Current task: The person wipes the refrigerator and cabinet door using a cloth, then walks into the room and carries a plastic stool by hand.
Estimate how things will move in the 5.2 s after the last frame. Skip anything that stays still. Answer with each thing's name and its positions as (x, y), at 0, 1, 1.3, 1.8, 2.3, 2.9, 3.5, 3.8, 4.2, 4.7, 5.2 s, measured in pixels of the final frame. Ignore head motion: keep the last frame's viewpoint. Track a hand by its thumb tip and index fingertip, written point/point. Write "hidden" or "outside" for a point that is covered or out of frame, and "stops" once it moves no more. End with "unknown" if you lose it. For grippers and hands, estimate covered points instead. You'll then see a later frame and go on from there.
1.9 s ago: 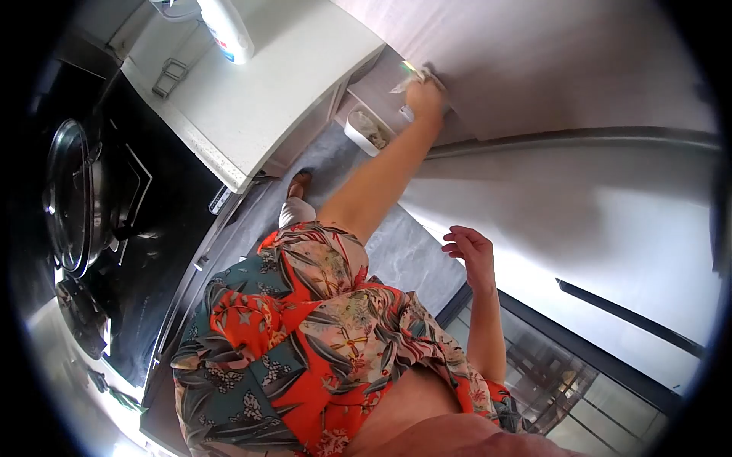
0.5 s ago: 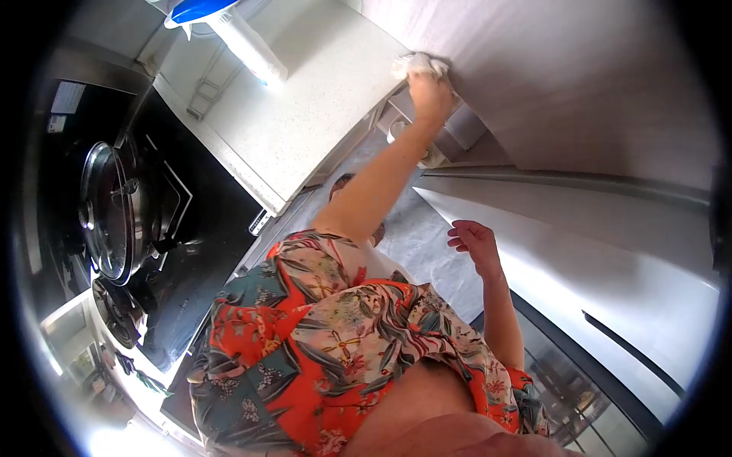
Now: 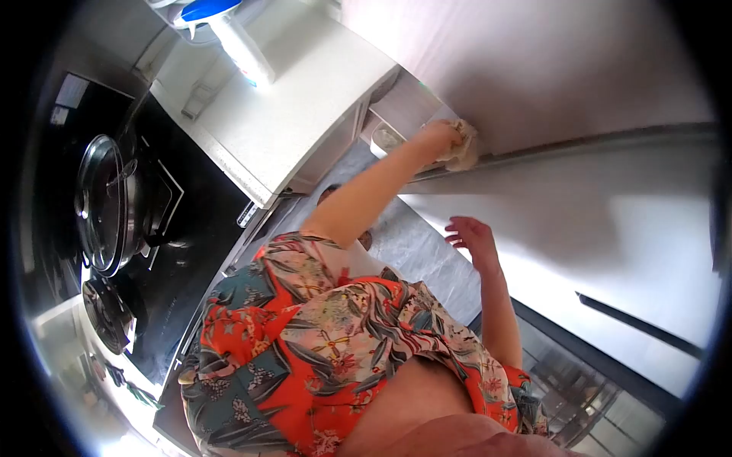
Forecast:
off-white cleaning cloth: (460, 144) (446, 45) (539, 100) hidden hidden hidden hidden hidden hidden hidden hidden
left hand: (459, 144)/(464, 139) outside (457, 18)/(455, 6) (503, 84)/(508, 81) (505, 87)/(509, 85) (481, 109)/(485, 108) (585, 30)/(605, 5) unknown
right hand: (459, 221)/(451, 220) (502, 46)/(507, 19) (582, 87)/(558, 75) unknown

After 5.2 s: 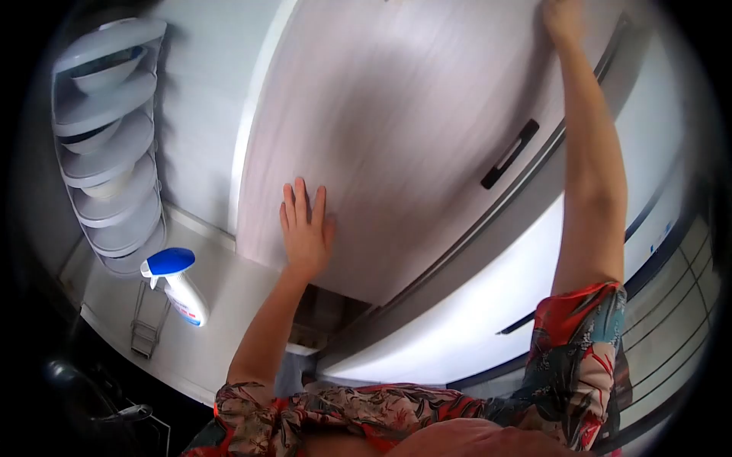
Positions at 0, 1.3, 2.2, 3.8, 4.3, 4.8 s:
off-white cleaning cloth: hidden hidden (384, 279) hidden (507, 115) (504, 107)
left hand: (328, 219)/(324, 190) (319, 300)/(317, 274) (386, 271)/(379, 265) unknown
right hand: outside (427, 111)/(427, 82) (394, 333)/(386, 321) unknown

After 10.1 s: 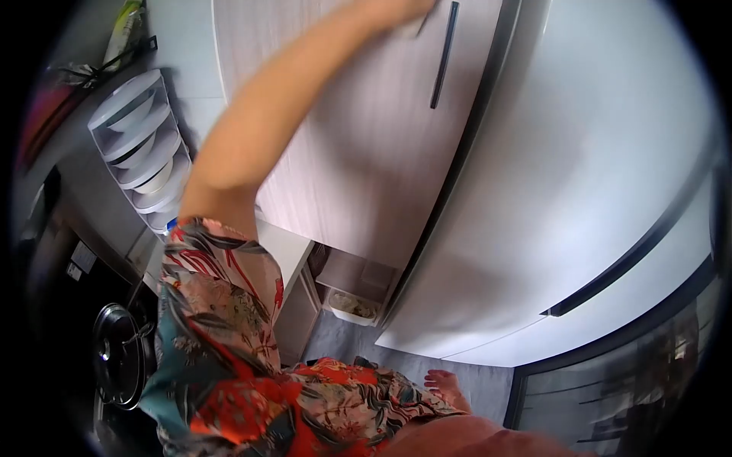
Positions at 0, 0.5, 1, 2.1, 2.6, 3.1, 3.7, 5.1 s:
off-white cleaning cloth: (421, 19) (413, 45) (409, 92) (386, 187) (385, 214) (423, 161) (451, 112) (392, 221)
left hand: outside outside (423, 69)/(423, 63) (397, 168)/(401, 157) (381, 184)/(395, 178) (393, 210)/(403, 201) (394, 246)/(402, 245) (374, 219)/(379, 211)
right hand: (433, 374)/(428, 372) (424, 370)/(419, 368) (422, 380)/(419, 377) (423, 364)/(420, 364) (409, 232)/(397, 228) (455, 161)/(446, 160) (447, 110)/(452, 119) (406, 209)/(400, 211)

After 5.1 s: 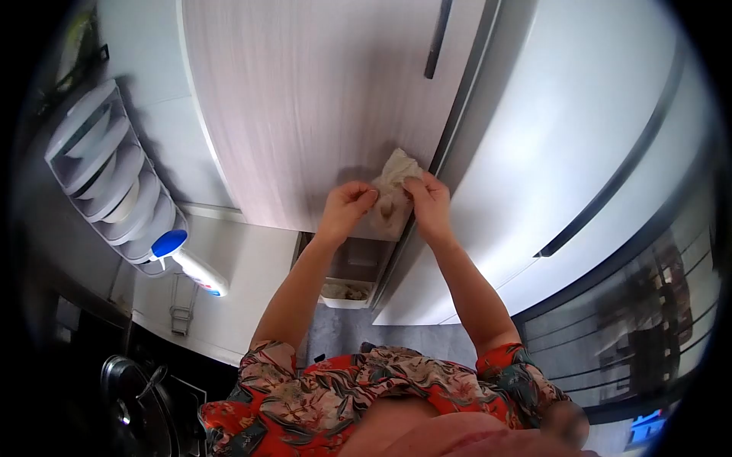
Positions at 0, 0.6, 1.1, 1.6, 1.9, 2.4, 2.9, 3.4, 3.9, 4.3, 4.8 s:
off-white cleaning cloth: (395, 192) (389, 141) (412, 16) (418, 5) (408, 110) (382, 87) (390, 112) (421, 161) (386, 194) (365, 215) (413, 296)
left hand: (375, 194)/(376, 185) (377, 111)/(376, 109) outside outside (416, 64)/(423, 56) (406, 40)/(417, 33) (396, 68)/(390, 51) (416, 174)/(426, 165) unknown
right hand: (409, 178)/(402, 181) (432, 259)/(424, 257) (455, 297)/(448, 296) (448, 300)/(443, 299) (444, 308)/(439, 307) (445, 321)/(440, 320) (450, 327)/(445, 326) (461, 336)/(456, 336) unknown

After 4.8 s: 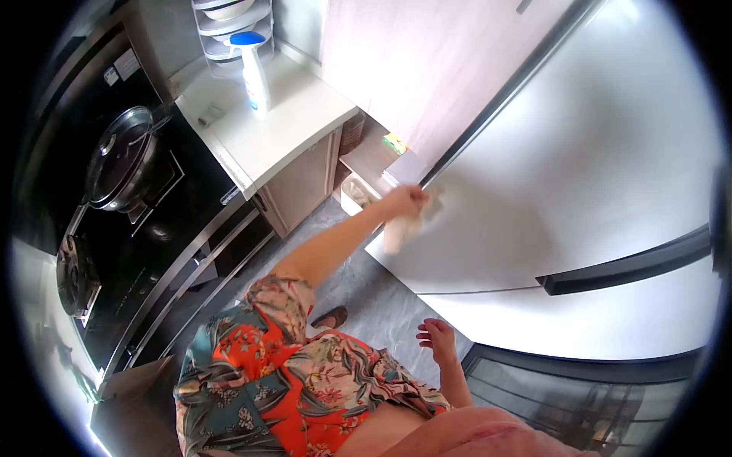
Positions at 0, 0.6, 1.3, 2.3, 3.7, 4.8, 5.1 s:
off-white cleaning cloth: (409, 219) (326, 370) (384, 419) (376, 296) hidden hidden hidden
left hand: (422, 208)/(424, 204) (332, 369)/(343, 360) (381, 426)/(387, 414) (344, 296)/(354, 294) (401, 190)/(401, 193) (440, 209)/(439, 211) (446, 225)/(445, 225)
right hand: (427, 323)/(424, 320) (339, 370)/(339, 356) (391, 423)/(388, 417) (428, 285)/(412, 266) unknown

